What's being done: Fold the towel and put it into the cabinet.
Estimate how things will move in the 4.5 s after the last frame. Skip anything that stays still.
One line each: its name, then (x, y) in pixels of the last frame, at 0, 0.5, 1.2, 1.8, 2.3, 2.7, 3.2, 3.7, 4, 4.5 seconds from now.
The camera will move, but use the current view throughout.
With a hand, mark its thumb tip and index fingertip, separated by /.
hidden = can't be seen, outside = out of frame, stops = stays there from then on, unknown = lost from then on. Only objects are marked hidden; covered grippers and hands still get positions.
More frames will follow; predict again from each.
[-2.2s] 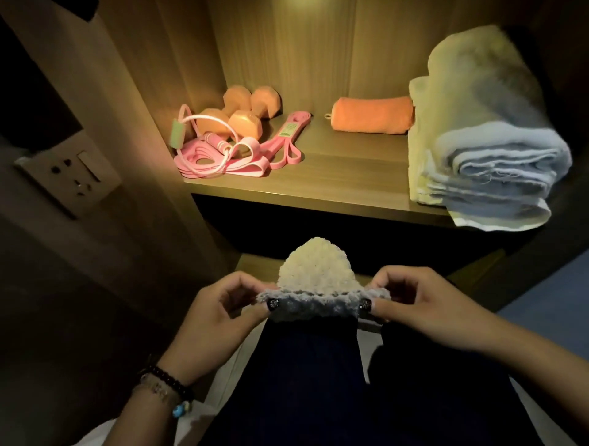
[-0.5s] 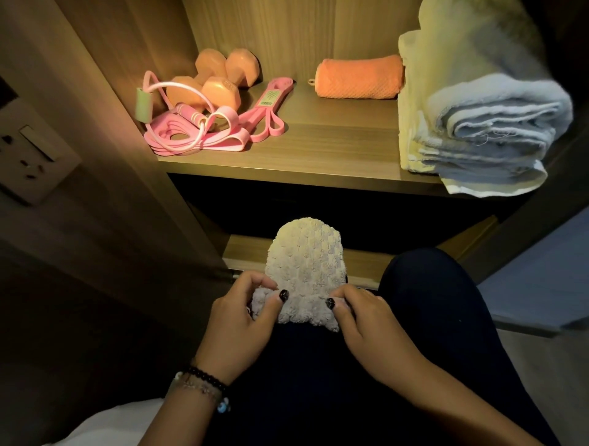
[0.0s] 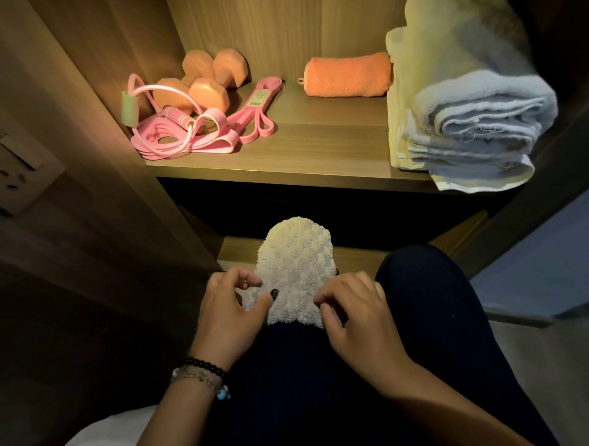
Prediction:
small grey textured towel: (294, 273) (296, 270) (289, 263) (285, 266) (283, 279) (283, 278) (286, 264) (288, 255) (325, 193) (335, 137)
left hand: (272, 291)/(264, 282) (284, 314)/(282, 294) (276, 265)/(268, 272) (277, 290)/(276, 270) (269, 271)/(255, 291) (286, 294)/(275, 275) (282, 258)/(277, 260) (275, 253)/(272, 240) (311, 197)/(310, 180) (327, 141)/(324, 128)
right hand: (323, 304)/(318, 302) (317, 308)/(311, 294) (325, 289)/(305, 279) (317, 282)/(296, 263) (320, 279)/(309, 264) (319, 305)/(290, 264) (302, 260)/(300, 246) (309, 246)/(313, 234) (349, 203)/(353, 182) (355, 138)/(361, 135)

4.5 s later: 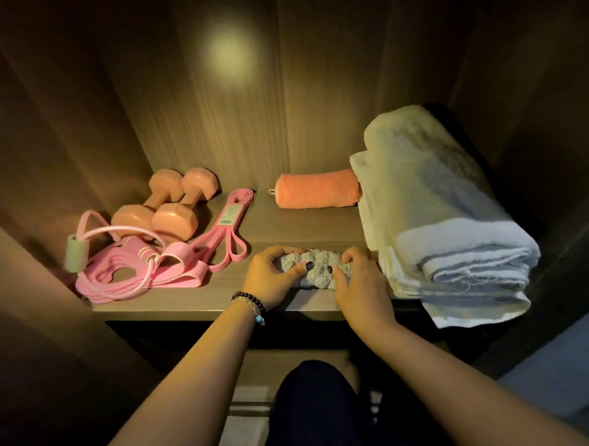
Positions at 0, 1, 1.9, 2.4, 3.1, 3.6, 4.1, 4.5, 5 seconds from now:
small grey textured towel: (316, 269) (326, 209) (330, 205) (328, 208) (328, 208) (328, 208) (328, 208) hidden hidden
left hand: (306, 267)/(302, 255) (321, 239)/(309, 202) (297, 219)/(288, 204) (300, 254)/(287, 233) (377, 341)/(352, 276) outside outside outside unknown
right hand: (336, 266)/(342, 261) (334, 247)/(336, 215) (335, 238)/(336, 211) (329, 261)/(341, 231) (422, 386)/(443, 309) outside outside outside unknown

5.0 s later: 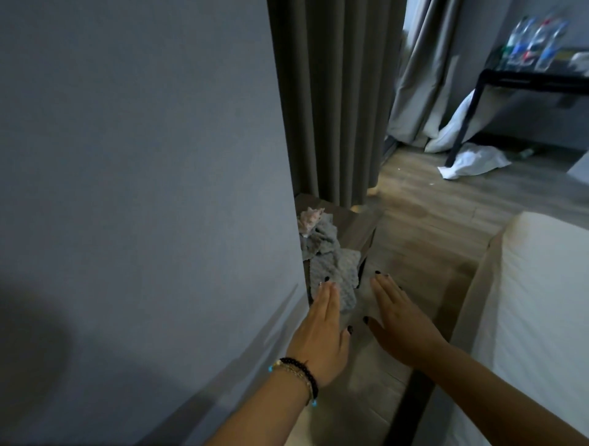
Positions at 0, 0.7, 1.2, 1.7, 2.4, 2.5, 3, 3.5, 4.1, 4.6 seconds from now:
grey fluffy towel: (337, 275) (337, 275) (337, 275) (333, 277) (346, 234) (348, 231) (356, 230) (359, 226) (335, 196) (376, 174)
grey honeycomb-textured towel: hidden (292, 246) (292, 246) (292, 246) (292, 246) (292, 246) (293, 243) (297, 236) (301, 188) (343, 188)
left hand: (349, 322)/(332, 277) (356, 277)/(338, 246) (352, 246)/(327, 238) (342, 271)/(320, 270) (348, 227)/(348, 226) (349, 219)/(349, 217) (328, 238)/(313, 233) (309, 227)/(307, 230) (283, 159)/(280, 160) (317, 135)/(326, 133)
right hand: (361, 314)/(372, 271) (370, 256)/(374, 226) (364, 227)/(359, 212) (354, 245)/(349, 235) (356, 230)/(345, 214) (355, 223)/(347, 217) (364, 217)/(362, 218) (364, 209)/(362, 209) (346, 174)/(349, 175) (347, 146)/(346, 146)

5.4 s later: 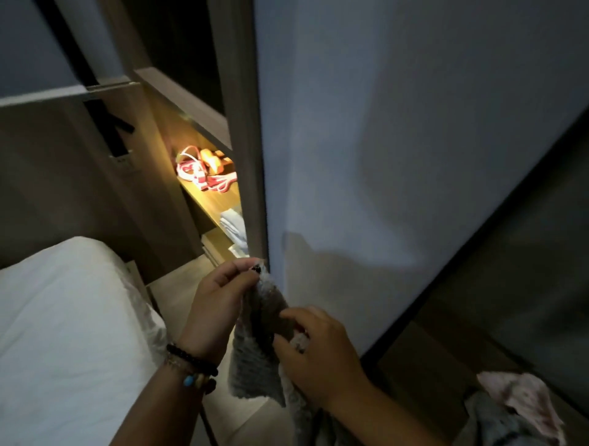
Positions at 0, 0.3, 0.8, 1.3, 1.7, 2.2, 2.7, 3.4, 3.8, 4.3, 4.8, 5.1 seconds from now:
grey fluffy towel: (308, 414) (238, 353) (211, 298) (200, 229) (162, 187) (135, 143) (139, 130) (156, 154) (159, 201) (154, 231) (184, 218) (168, 236)
grey honeycomb-textured towel: (258, 340) (197, 287) (154, 255) (122, 186) (128, 162) (126, 129) (136, 126) (158, 147) (158, 181) (153, 213) (185, 201) (174, 211)
left hand: (253, 271)/(266, 261) (194, 241)/(204, 236) (126, 199)/(140, 200) (71, 139)/(74, 137) (97, 136)/(91, 123) (102, 107)/(105, 94) (124, 107)/(122, 99) (158, 133)/(161, 129) (149, 159)/(154, 157) (145, 176)/(147, 174) (169, 169)/(171, 169) (158, 190)/(160, 188)
right hand: (272, 327)/(270, 310) (212, 285)/(216, 275) (187, 258)/(190, 254) (167, 195)/(169, 192) (152, 157)/(134, 155) (120, 117)/(123, 115) (130, 107)/(128, 102) (164, 133)/(164, 131) (162, 175)/(162, 171) (155, 197)/(160, 201) (185, 183)/(187, 179) (172, 205)/(175, 202)

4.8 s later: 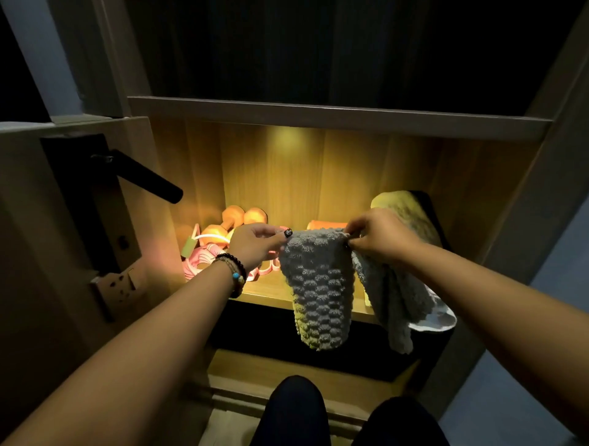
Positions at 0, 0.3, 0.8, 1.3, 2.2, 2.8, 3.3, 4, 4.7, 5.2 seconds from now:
grey fluffy towel: (394, 296) (382, 352) outside outside (406, 310) (415, 410) outside outside outside outside
grey honeycomb-textured towel: (318, 285) (306, 315) (287, 421) (296, 430) (337, 288) (339, 334) (329, 389) (298, 393) (310, 394) (308, 389)
left hand: (287, 236)/(285, 237) (272, 288)/(269, 285) (247, 416)/(249, 397) (244, 426)/(246, 418) (313, 236)/(306, 232) (299, 321)/(301, 319) (284, 382)/(283, 384) (260, 410)/(257, 406) (284, 430)/(297, 406) (283, 397)/(281, 394)
right hand: (348, 241)/(343, 235) (336, 292)/(333, 286) (323, 438)/(320, 438) (330, 443)/outside (375, 249)/(372, 248) (371, 323)/(370, 327) (366, 421)/(364, 421) (331, 419)/(335, 419) outside/(322, 415) (333, 412)/(334, 416)

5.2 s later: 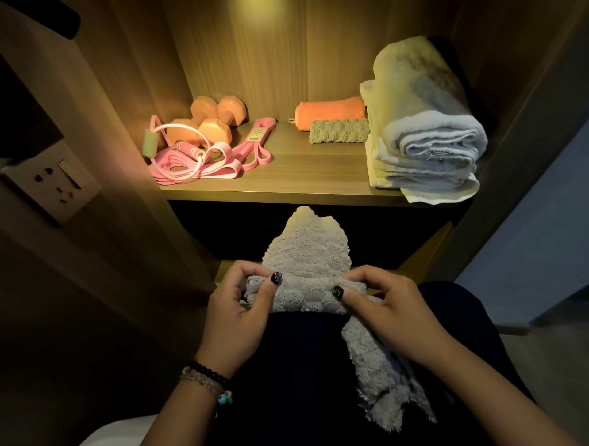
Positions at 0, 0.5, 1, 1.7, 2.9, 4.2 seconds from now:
grey fluffy towel: (382, 377) (376, 365) (381, 371) (387, 357) (378, 370) (370, 347)
grey honeycomb-textured towel: (306, 267) (307, 261) (307, 258) (306, 258) (314, 250) (317, 250)
left hand: (276, 277)/(274, 275) (280, 264)/(266, 254) (284, 292)/(297, 269) (286, 264)/(273, 262) (297, 281)/(306, 253) (305, 263)/(298, 250)
right hand: (337, 287)/(338, 291) (334, 281)/(344, 282) (334, 313)/(320, 272) (336, 281)/(331, 269) (343, 293)/(327, 260) (346, 247)/(344, 232)

